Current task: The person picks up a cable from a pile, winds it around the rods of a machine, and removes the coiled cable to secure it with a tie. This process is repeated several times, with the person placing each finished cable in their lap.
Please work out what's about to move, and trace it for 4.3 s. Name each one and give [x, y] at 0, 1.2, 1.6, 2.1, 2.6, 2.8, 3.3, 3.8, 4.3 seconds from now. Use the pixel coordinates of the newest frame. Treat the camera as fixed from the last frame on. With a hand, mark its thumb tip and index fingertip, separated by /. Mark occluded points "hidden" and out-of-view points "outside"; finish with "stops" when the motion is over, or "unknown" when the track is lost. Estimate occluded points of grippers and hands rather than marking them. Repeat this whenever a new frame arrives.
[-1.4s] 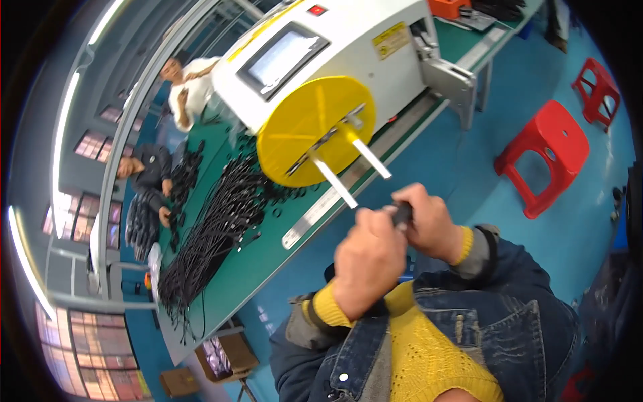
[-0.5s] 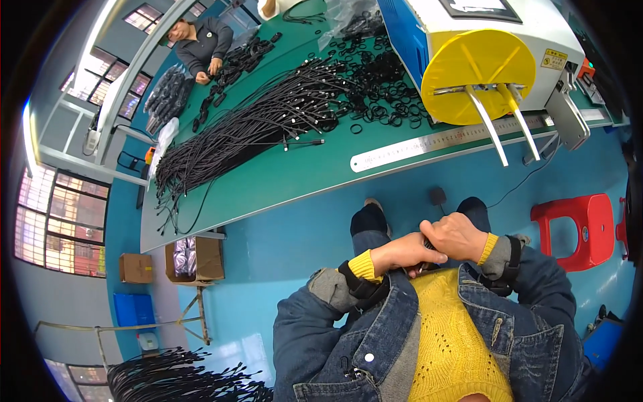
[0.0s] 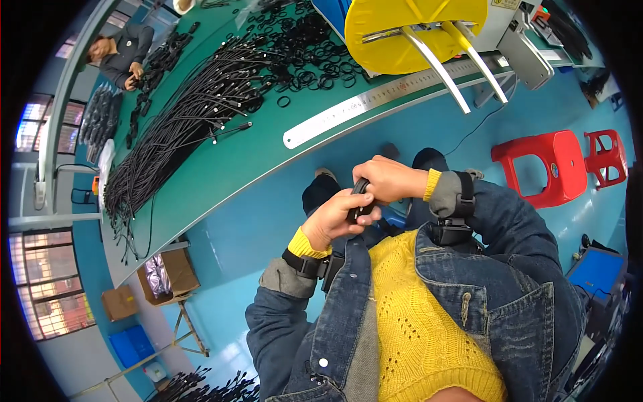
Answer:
black cable: [359, 198] [344, 215] [330, 215] [307, 203] [285, 204] [285, 206] [315, 197] [341, 199] [352, 196]
black rubber band: [283, 102] [283, 102] [283, 102] [283, 102] [283, 102] [265, 153] [332, 200] [362, 204] [390, 182]
left hand: [370, 194]/[382, 206] [359, 221]/[360, 225] [348, 219]/[348, 224] [324, 203]/[324, 206] [306, 196]/[305, 201] [304, 200]/[303, 203] [333, 195]/[332, 193] [353, 194]/[350, 191] [372, 200]/[371, 198]
right hand: [368, 191]/[364, 187] [350, 206]/[349, 202] [337, 213]/[331, 203] [282, 117]/[285, 110] [279, 128]/[284, 122] [271, 154]/[272, 147] [335, 201]/[337, 206] [372, 201]/[375, 212] [397, 190]/[378, 186]

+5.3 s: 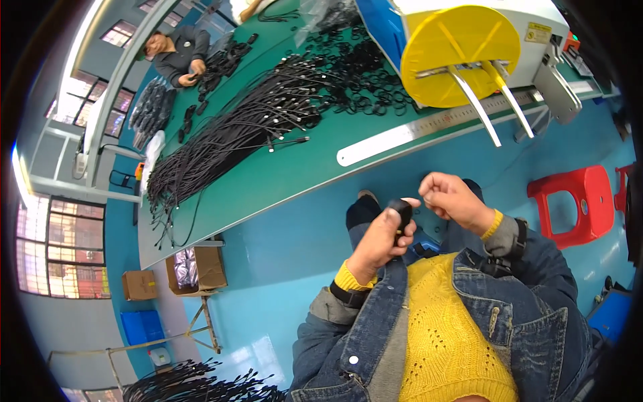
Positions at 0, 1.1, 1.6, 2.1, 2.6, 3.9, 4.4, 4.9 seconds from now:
black cable: [399, 214] [371, 213] hidden hidden hidden hidden hidden hidden
black cable: hidden hidden hidden hidden hidden [407, 206] [511, 130] [471, 69]
left hand: [401, 220]/[411, 203] [388, 222]/[385, 221] [229, 111]/[232, 104] [242, 130]/[242, 120] [224, 129]/[216, 133] [374, 221]/[376, 218] [487, 141]/[488, 126] [461, 78]/[459, 72]
right hand: [426, 195]/[422, 194] [396, 213]/[408, 210] [424, 217]/[430, 215] [427, 217]/[433, 217] [426, 215]/[433, 215] [461, 233]/[455, 223] [534, 139]/[544, 127] [482, 86]/[490, 95]

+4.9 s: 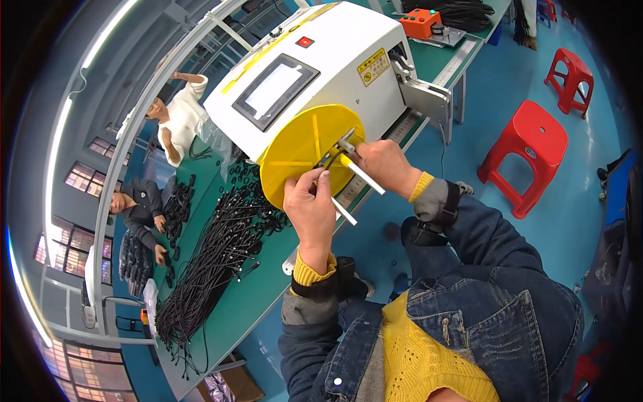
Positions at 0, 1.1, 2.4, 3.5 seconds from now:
black cable: [333, 158] [343, 185] [355, 187] [388, 268]
left hand: [323, 178]/[321, 173] [333, 220]/[323, 207] [356, 202]/[341, 187] [389, 263]/[386, 259]
right hand: [352, 161]/[365, 162] [408, 233]/[413, 232] [360, 206]/[352, 165] [385, 257]/[385, 249]

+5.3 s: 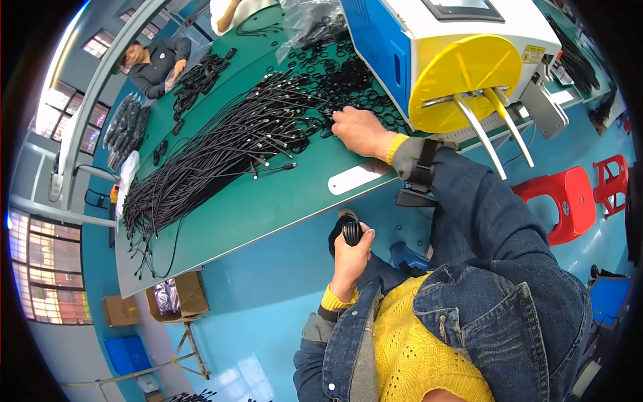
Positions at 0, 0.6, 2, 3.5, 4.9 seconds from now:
black cable: [352, 232] [315, 143] [387, 228] hidden hidden
black rubber band: hidden [364, 110] [400, 243] hidden hidden
left hand: [371, 229]/[370, 234] [340, 142]/[331, 141] [401, 235]/[394, 221] [192, 143]/[197, 133] [199, 153]/[197, 144]
right hand: [339, 136]/[337, 133] [355, 115]/[354, 116] [399, 246]/[382, 215] [404, 247]/[411, 242] [417, 243]/[422, 241]

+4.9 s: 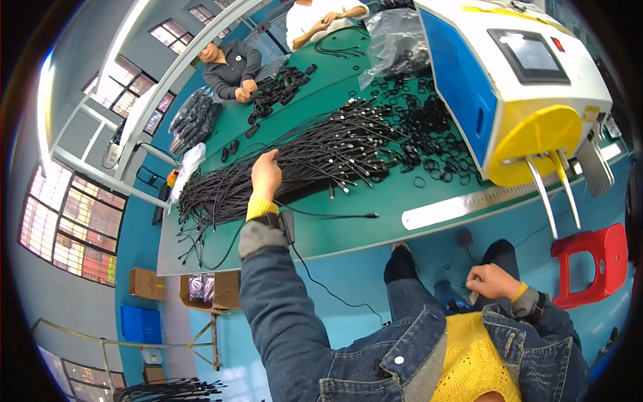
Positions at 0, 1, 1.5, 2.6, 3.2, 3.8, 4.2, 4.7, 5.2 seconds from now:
black cable: hidden hidden hidden hidden [356, 198] [370, 223] [408, 191] [433, 251] [541, 178]
left hand: [277, 161]/[275, 152] [271, 209]/[270, 208] [285, 145]/[283, 136] [295, 176]/[292, 175] [327, 195]/[323, 194] [382, 276]/[384, 268] [404, 205]/[400, 194] [427, 263]/[435, 262] [522, 199]/[521, 188]
right hand: [469, 286]/[473, 284] [450, 285]/[455, 284] [467, 285]/[471, 285] [463, 290]/[467, 286] [391, 169]/[391, 156] [375, 193]/[375, 187] [380, 261]/[379, 253] [457, 248]/[453, 229] [562, 189]/[565, 182]

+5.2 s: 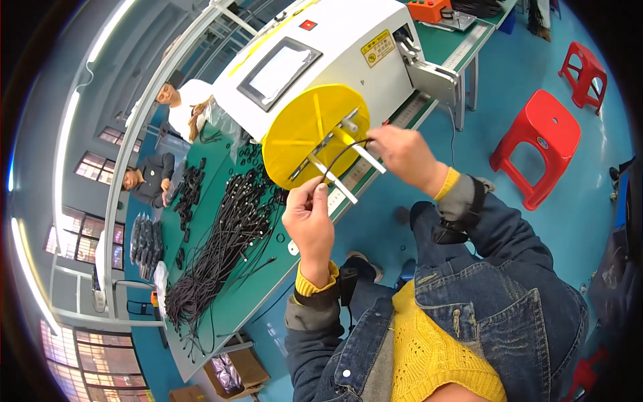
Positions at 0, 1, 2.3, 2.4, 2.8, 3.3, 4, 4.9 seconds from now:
black cable: [340, 156] [330, 160] [358, 164] [352, 164] [356, 160] [364, 164] [393, 240] [394, 251]
left hand: [327, 187]/[324, 179] [318, 186]/[313, 177] [355, 185]/[326, 162] [349, 180]/[314, 155] [355, 179]/[326, 151] [365, 179]/[353, 175] [404, 231]/[409, 236] [405, 250]/[408, 263]
right hand: [377, 143]/[375, 134] [418, 210]/[423, 209] [378, 185]/[383, 165] [374, 179]/[373, 145] [368, 181]/[353, 125] [367, 173]/[369, 148] [399, 233]/[398, 224] [399, 248]/[396, 245]

